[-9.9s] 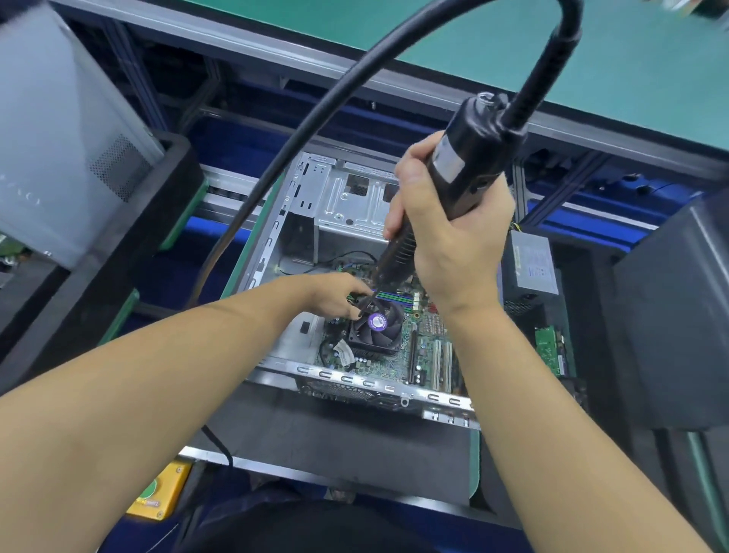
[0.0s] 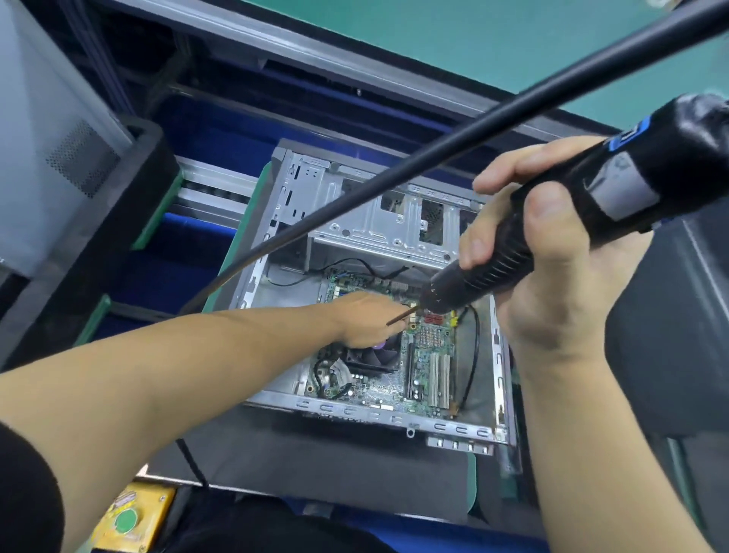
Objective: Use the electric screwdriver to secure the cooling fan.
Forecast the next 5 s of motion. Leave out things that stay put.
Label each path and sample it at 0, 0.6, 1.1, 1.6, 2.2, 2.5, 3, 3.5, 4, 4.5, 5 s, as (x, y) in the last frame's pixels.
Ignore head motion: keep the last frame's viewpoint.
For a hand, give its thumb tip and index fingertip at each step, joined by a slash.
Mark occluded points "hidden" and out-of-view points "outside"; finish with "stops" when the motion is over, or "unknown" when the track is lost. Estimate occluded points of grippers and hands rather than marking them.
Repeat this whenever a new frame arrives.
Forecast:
black corded electric screwdriver: (558, 217) (592, 238) (572, 239) (479, 208) (437, 199) (431, 207) (419, 210) (376, 216) (401, 207) (385, 204) (377, 202)
left hand: (407, 318)/(388, 324) (371, 376)/(382, 321) (376, 375)/(383, 323) (383, 356)/(355, 360) (355, 341)/(335, 384) stops
right hand: (522, 179)/(519, 168) (557, 190)/(567, 192) (543, 197)/(540, 205) (456, 172)/(454, 177) (408, 167)/(407, 171) (404, 177)/(402, 181) (383, 189)/(384, 188) (331, 216)/(337, 218) (362, 201)/(356, 205) (345, 202)/(340, 212) (338, 202)/(335, 213)

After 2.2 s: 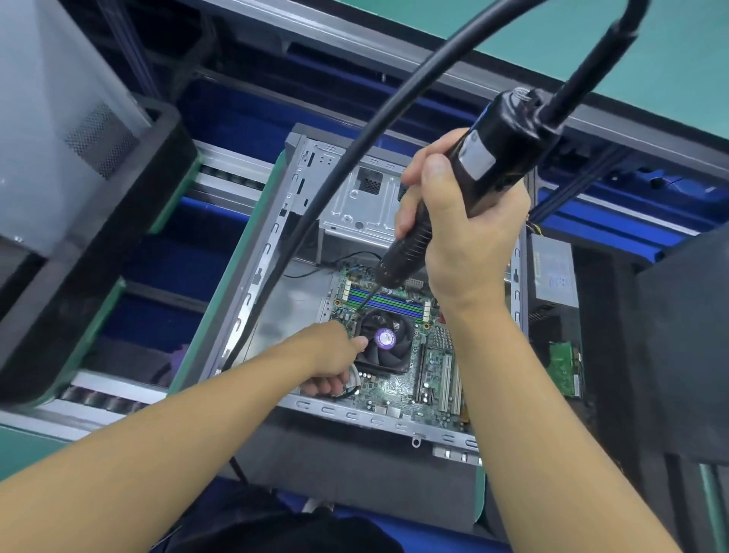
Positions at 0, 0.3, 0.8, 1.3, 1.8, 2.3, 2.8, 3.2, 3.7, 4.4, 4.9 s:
black corded electric screwdriver: (458, 190) (451, 199) (437, 202) (389, 208) (417, 198) (399, 194) (391, 191) (382, 195) (374, 207) (456, 222) (551, 297)
left hand: (365, 337)/(341, 381) (364, 336)/(344, 380) (361, 336)/(341, 380) (361, 335)/(342, 378) (360, 335)/(341, 378) (361, 333)/(343, 376) (361, 334)/(342, 377) (362, 333)/(342, 377) (360, 333)/(344, 376) (366, 333)/(335, 335) (385, 376)/(398, 311)
right hand: (427, 153)/(425, 157) (421, 165)/(419, 169) (397, 177)/(398, 176) (339, 206)/(347, 208) (373, 190)/(368, 194) (355, 191)/(350, 201) (347, 190)/(345, 202) (337, 192)/(339, 194) (331, 202)/(342, 204) (420, 195)/(418, 201) (521, 267)/(509, 264)

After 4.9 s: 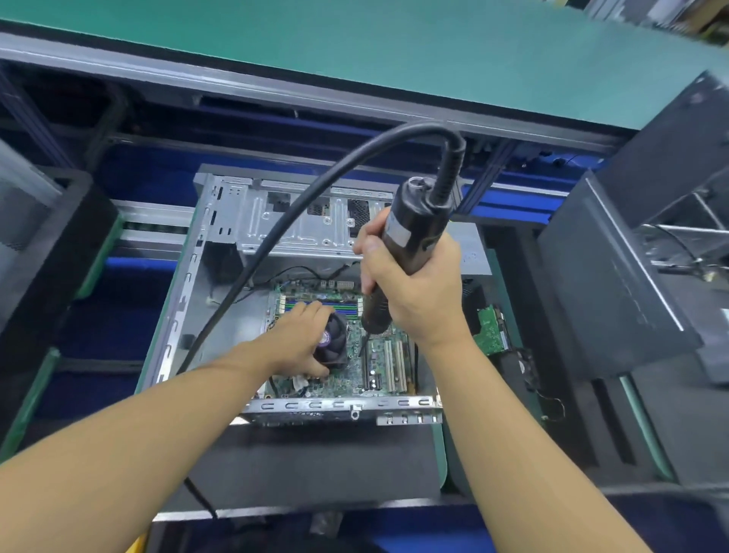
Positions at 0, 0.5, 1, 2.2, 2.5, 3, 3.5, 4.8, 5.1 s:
black corded electric screwdriver: (401, 253) (394, 253) (393, 253) (387, 256) (393, 255) (388, 253) (380, 249) (379, 259) (384, 261)
right hand: (368, 234)/(369, 236) (357, 236)/(362, 233) (359, 235)/(359, 234) (354, 242)/(356, 243) (360, 238)/(361, 237) (348, 231)/(365, 234) (340, 243)/(343, 233) (338, 255)/(342, 259) (345, 261)/(346, 270)

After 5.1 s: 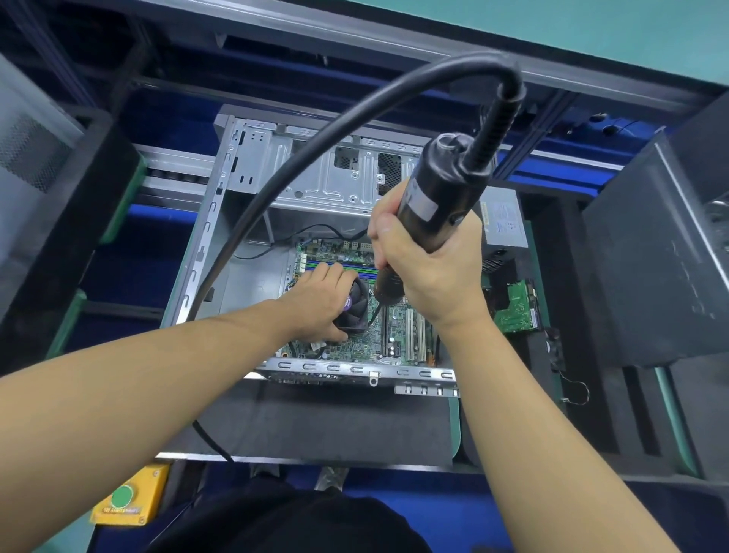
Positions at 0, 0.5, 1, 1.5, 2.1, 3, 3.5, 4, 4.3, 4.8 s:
black corded electric screwdriver: (421, 219) (410, 226) (416, 226) (410, 223) (485, 176) (337, 199) (262, 305) (184, 280) (119, 289) outside
left hand: (350, 336)/(350, 279) (349, 336)/(345, 286) (349, 335)/(349, 279) (350, 335)/(348, 281) (350, 336)/(351, 280) (364, 240)/(371, 245) unknown
right hand: (377, 215)/(376, 227) (363, 226)/(364, 228) (370, 223)/(368, 231) (366, 220)/(364, 222) (448, 151)/(445, 155) (301, 222)/(309, 145) (284, 320)/(254, 237) (218, 305)/(174, 251) (133, 283)/(92, 259) outside

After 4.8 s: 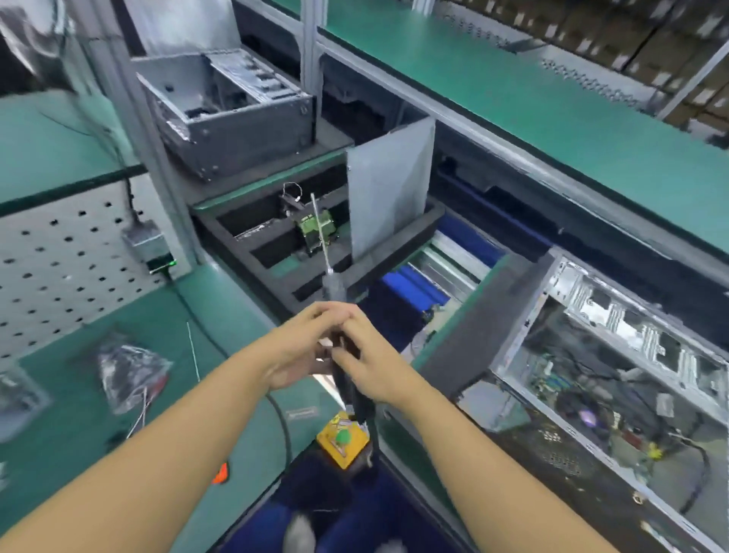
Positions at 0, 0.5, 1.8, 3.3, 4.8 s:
black corded electric screwdriver: (344, 348) (250, 401) hidden (248, 412) (248, 412)
left hand: (351, 313)/(357, 318) (249, 374)/(258, 381) (434, 396)/(449, 392) (324, 486)/(346, 439) (362, 419)/(369, 425)
right hand: (338, 348)/(321, 321) (250, 411)/(238, 393) (461, 444)/(456, 410) outside outside/(487, 552)

